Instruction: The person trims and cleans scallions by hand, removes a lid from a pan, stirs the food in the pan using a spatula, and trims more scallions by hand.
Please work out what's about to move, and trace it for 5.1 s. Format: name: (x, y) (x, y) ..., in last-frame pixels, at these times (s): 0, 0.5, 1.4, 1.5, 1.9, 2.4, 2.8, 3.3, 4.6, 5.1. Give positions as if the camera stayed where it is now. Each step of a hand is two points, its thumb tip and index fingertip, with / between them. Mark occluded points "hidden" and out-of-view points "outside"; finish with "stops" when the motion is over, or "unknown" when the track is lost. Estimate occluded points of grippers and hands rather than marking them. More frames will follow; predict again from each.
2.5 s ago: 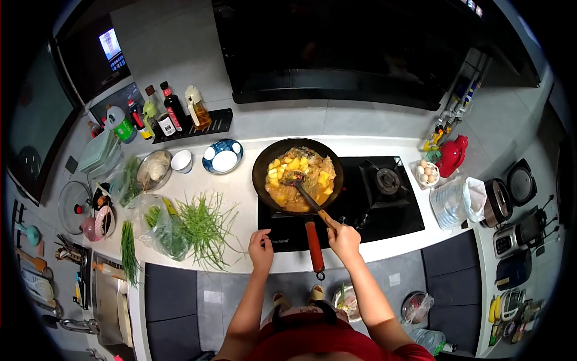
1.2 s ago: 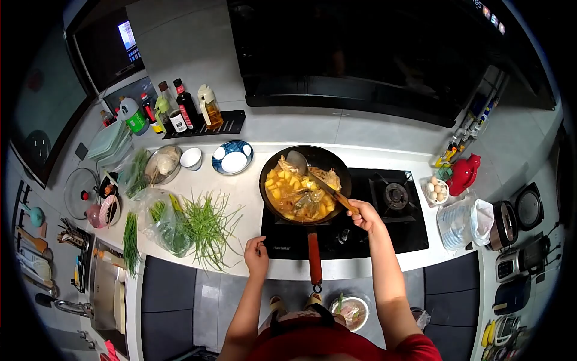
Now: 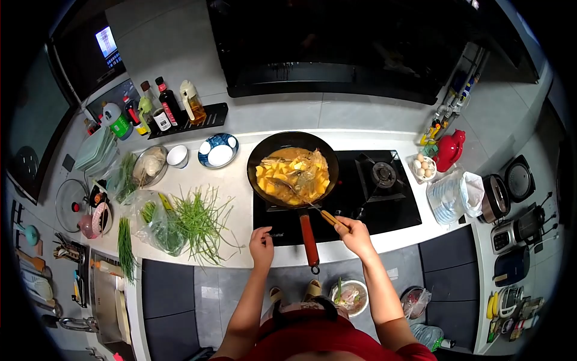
metal spatula with wooden handle: (308, 203) (321, 191) (337, 177) (337, 178) (321, 179) (321, 176) (324, 180) (326, 185) (324, 195) (311, 189)
left hand: (268, 236)/(270, 229) (267, 235)/(269, 229) (269, 229)/(272, 224) (267, 229)/(269, 224) (258, 233)/(260, 226) (256, 234)/(258, 228) (263, 234)/(266, 227) (269, 232)/(271, 226) (261, 238)/(264, 233) (256, 240)/(259, 234)
right hand: (337, 225)/(338, 217) (342, 221)/(342, 212) (358, 198)/(353, 201) (363, 194)/(356, 201) (344, 188)/(342, 194) (342, 190)/(337, 194) (341, 202)/(338, 196) (349, 214)/(351, 202) (351, 221)/(352, 210) (336, 215)/(336, 204)

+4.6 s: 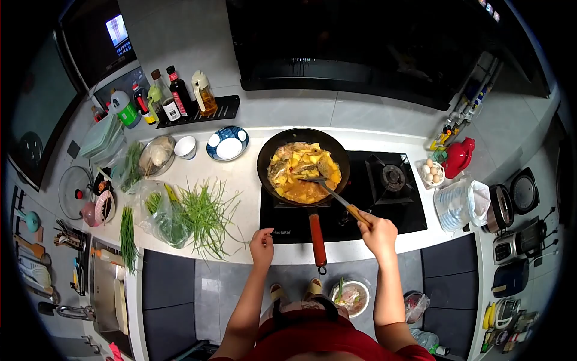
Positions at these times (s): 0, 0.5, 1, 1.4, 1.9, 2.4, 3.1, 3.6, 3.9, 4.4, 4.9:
metal spatula with wooden handle: (336, 196) (324, 189) (323, 166) (324, 168) (327, 164) (322, 174) (320, 199) (318, 204) stops
right hand: (361, 224)/(363, 213) (348, 217)/(348, 206) (336, 190)/(339, 181) (346, 194)/(347, 185) (345, 191)/(345, 180) (340, 204)/(340, 193) (358, 228)/(354, 221) (354, 228)/(352, 221) (355, 230)/(353, 223) stops

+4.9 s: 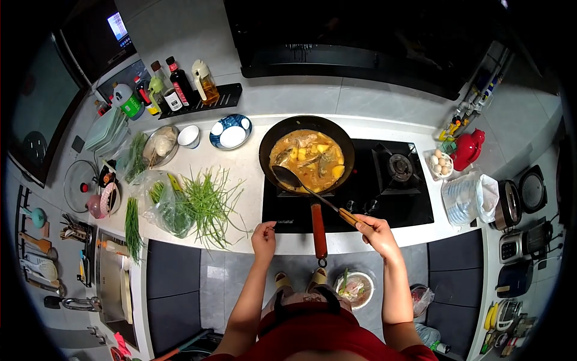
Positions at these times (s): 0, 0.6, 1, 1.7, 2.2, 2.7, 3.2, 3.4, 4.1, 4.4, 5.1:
metal spatula with wooden handle: (318, 197) (317, 196) (321, 194) (323, 194) (331, 191) (339, 191) (327, 191) (328, 190) (329, 190) (336, 191) (335, 194)
left hand: (271, 228)/(274, 223) (269, 229)/(273, 223) (268, 228)/(272, 224) (270, 227)/(273, 222) (325, 229)/(323, 227) (304, 227)/(299, 226) (295, 224)/(289, 225) stops
right hand: (357, 225)/(354, 217) (356, 222)/(352, 214) (358, 221)/(353, 215) (358, 223)/(354, 217) (370, 220)/(366, 216) (377, 215)/(373, 212) (367, 217)/(362, 214) (366, 215)/(362, 212) (372, 218)/(368, 214) stops

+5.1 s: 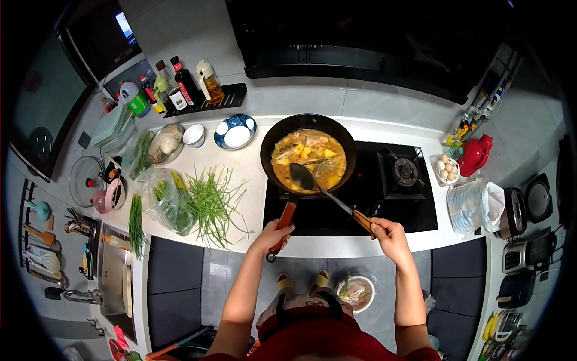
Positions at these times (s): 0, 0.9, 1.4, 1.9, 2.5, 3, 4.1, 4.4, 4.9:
metal spatula with wooden handle: (334, 199) (326, 201) (325, 195) (364, 168) (366, 167) (360, 168) (335, 189) (316, 190) (320, 195)
right hand: (373, 225)/(371, 221) (367, 226)/(365, 221) (362, 223)/(362, 216) (386, 196)/(387, 191) (396, 188)/(391, 188) (389, 188)/(388, 187) (368, 213)/(368, 209) (351, 215)/(352, 211) (356, 222)/(357, 216)

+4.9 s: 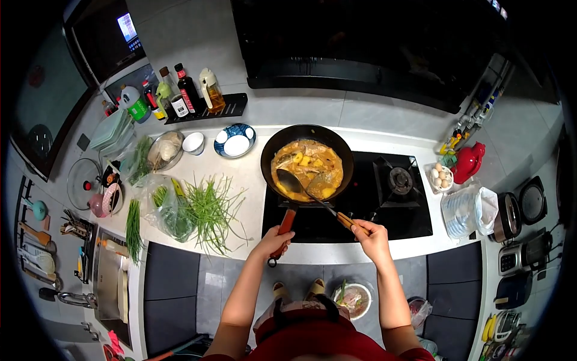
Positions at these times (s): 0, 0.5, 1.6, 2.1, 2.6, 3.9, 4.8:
metal spatula with wooden handle: (320, 202) (318, 201) (315, 199) (330, 178) (324, 182) (327, 173) (368, 194)
left hand: (294, 233)/(289, 234) (294, 234)/(289, 233) (294, 234)/(289, 234) (296, 233)/(292, 235) (297, 235)/(292, 235) (311, 235)/(305, 238) (311, 236)/(306, 237)
right hand: (354, 227)/(355, 222) (349, 227)/(350, 222) (343, 224)/(345, 218) (352, 215)/(351, 205) (345, 213)/(344, 205) (343, 203)/(342, 191) (393, 225)/(396, 215)

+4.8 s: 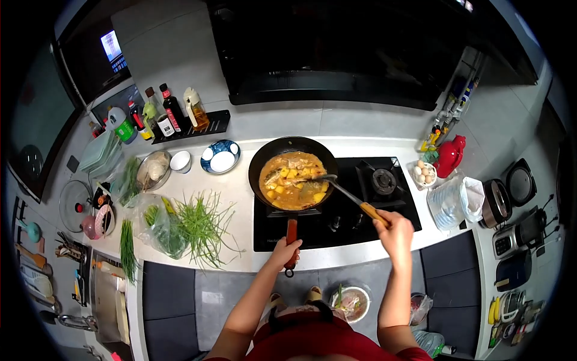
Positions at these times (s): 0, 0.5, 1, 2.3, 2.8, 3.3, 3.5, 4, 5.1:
metal spatula with wooden handle: (351, 195) (337, 202) (326, 215) (306, 198) (314, 189) (327, 190) (316, 196) (313, 196) (318, 201)
right hand: (377, 221)/(380, 211) (365, 216)/(365, 208) (352, 232)/(354, 223) (326, 221)/(327, 212) (329, 207)/(331, 202) (344, 210)/(346, 205) (336, 218)/(336, 212) (333, 222)/(336, 212) (347, 222)/(346, 218)

